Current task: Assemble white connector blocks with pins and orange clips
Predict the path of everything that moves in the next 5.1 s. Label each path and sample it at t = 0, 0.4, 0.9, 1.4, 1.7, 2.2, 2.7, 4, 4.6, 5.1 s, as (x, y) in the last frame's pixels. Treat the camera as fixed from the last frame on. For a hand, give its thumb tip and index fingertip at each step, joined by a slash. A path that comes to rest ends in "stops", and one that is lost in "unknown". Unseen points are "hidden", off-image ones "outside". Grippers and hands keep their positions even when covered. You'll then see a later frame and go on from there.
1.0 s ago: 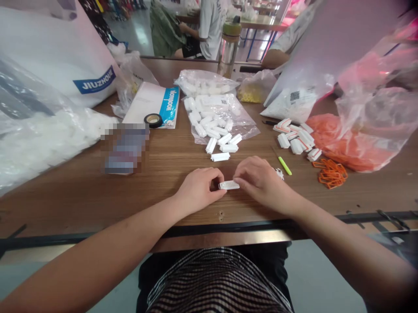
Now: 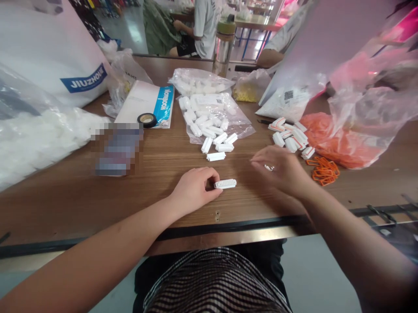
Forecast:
right hand: (254, 165)/(251, 167) (267, 165)/(268, 169) (267, 165)/(267, 168) (235, 179)/(237, 181) (224, 184)/(224, 187) (226, 185)/(222, 188) (252, 166)/(249, 170) (277, 162)/(272, 162) (265, 164)/(265, 166) (227, 181)/(227, 183)

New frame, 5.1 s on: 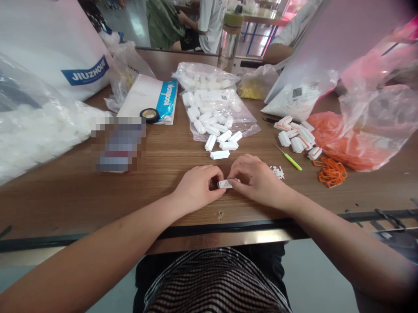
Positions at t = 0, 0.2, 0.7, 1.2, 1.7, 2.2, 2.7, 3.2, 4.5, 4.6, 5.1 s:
right hand: (232, 180)/(231, 182) (232, 181)/(233, 184) (234, 181)/(230, 184) (259, 168)/(255, 171) (283, 167)/(281, 169) (245, 175)/(245, 178) (230, 182)/(229, 186) (233, 186)/(226, 185) (279, 165)/(276, 165) (279, 165)/(276, 166) (258, 168)/(259, 170)

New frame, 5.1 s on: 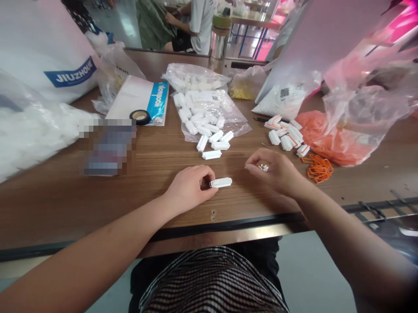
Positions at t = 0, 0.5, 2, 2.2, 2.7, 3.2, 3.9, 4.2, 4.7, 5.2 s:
right hand: (249, 166)/(249, 168) (224, 179)/(224, 182) (275, 170)/(276, 173) (282, 168)/(284, 174) (281, 171)/(282, 173) (228, 177)/(227, 181) (226, 186)/(222, 186) (255, 167)/(250, 169) (276, 169)/(275, 170) (275, 168)/(278, 170)

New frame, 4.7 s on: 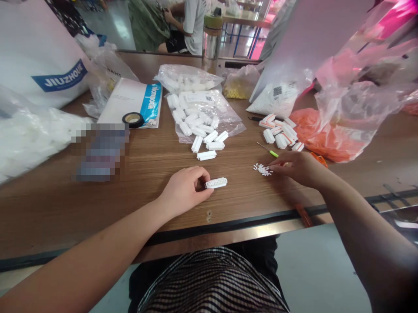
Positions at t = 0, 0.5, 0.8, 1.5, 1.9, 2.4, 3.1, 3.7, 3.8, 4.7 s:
right hand: (271, 167)/(271, 168) (270, 166)/(273, 169) (228, 177)/(229, 181) (223, 184)/(219, 186) (262, 162)/(262, 165) (273, 166)/(270, 165) (270, 164)/(272, 166) (224, 179)/(226, 182) (224, 180)/(225, 182) (254, 167)/(252, 169)

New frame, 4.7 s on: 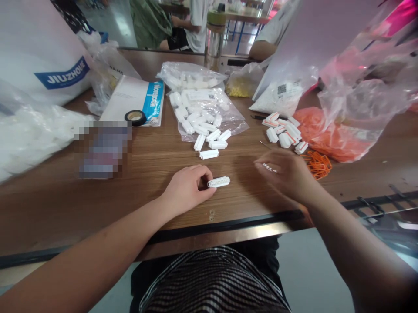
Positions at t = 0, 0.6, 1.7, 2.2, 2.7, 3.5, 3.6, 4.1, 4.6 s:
right hand: (257, 166)/(255, 168) (279, 170)/(276, 171) (224, 179)/(225, 183) (222, 180)/(223, 184) (224, 187)/(221, 189) (276, 173)/(278, 177) (279, 174)/(281, 177) (279, 173)/(279, 175) (229, 178)/(231, 181)

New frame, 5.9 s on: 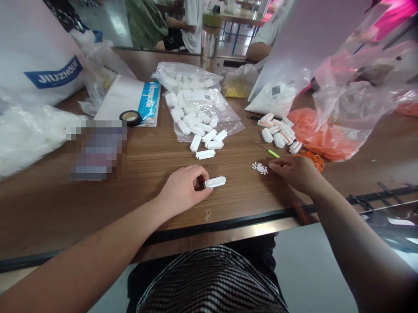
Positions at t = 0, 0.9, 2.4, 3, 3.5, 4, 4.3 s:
right hand: (271, 166)/(269, 167) (273, 165)/(273, 167) (220, 184)/(220, 188) (268, 170)/(269, 170) (276, 166)/(270, 164) (268, 168)/(269, 170) (250, 168)/(250, 171)

